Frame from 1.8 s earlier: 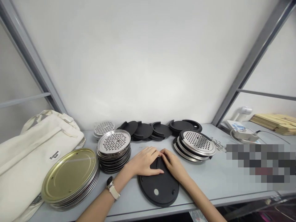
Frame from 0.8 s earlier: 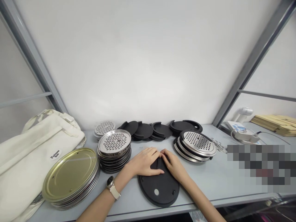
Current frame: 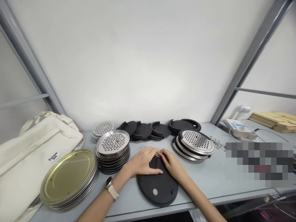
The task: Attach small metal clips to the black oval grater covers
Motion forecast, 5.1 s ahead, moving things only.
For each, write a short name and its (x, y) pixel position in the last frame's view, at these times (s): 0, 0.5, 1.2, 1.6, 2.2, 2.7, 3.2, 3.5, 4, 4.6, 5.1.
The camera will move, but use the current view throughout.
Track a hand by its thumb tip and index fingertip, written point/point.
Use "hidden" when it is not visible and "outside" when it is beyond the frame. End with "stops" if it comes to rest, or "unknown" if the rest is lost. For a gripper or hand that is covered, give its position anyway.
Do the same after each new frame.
left hand: (163, 174)/(160, 157) (163, 174)/(159, 157) (163, 173)/(160, 159) (163, 173)/(160, 158) (157, 157)/(159, 157) (158, 157)/(160, 156) (157, 156)/(161, 158) (159, 160)/(160, 157) (164, 177)/(161, 158) stops

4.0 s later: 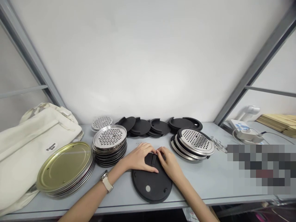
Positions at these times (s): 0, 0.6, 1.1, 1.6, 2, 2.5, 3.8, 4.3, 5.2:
left hand: (159, 174)/(156, 155) (158, 174)/(157, 155) (158, 174)/(158, 155) (157, 174)/(158, 155) (158, 173)/(157, 155) (158, 173)/(157, 155) (157, 172)/(158, 155) (158, 172)/(158, 155) (158, 165)/(155, 151)

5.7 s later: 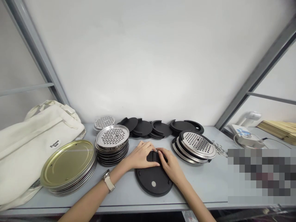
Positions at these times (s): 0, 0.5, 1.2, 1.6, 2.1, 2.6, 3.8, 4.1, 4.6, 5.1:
left hand: (160, 166)/(157, 153) (160, 166)/(157, 153) (158, 159)/(156, 153) (152, 151)/(154, 154) stops
right hand: (160, 152)/(155, 151) (160, 153)/(155, 152) (159, 154)/(154, 150) (158, 154)/(154, 149) (158, 155)/(155, 149) (151, 163)/(153, 148) stops

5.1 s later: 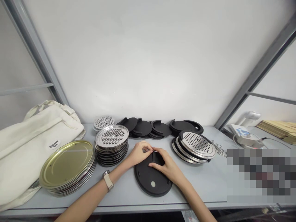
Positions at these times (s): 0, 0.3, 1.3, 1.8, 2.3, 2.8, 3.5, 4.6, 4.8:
right hand: (151, 164)/(152, 150) (151, 164)/(152, 150) (153, 160)/(153, 153) (155, 157)/(154, 153) (157, 155)/(154, 153) (158, 153)/(153, 151) (157, 154)/(153, 150) (151, 162)/(152, 149) (151, 162)/(152, 149)

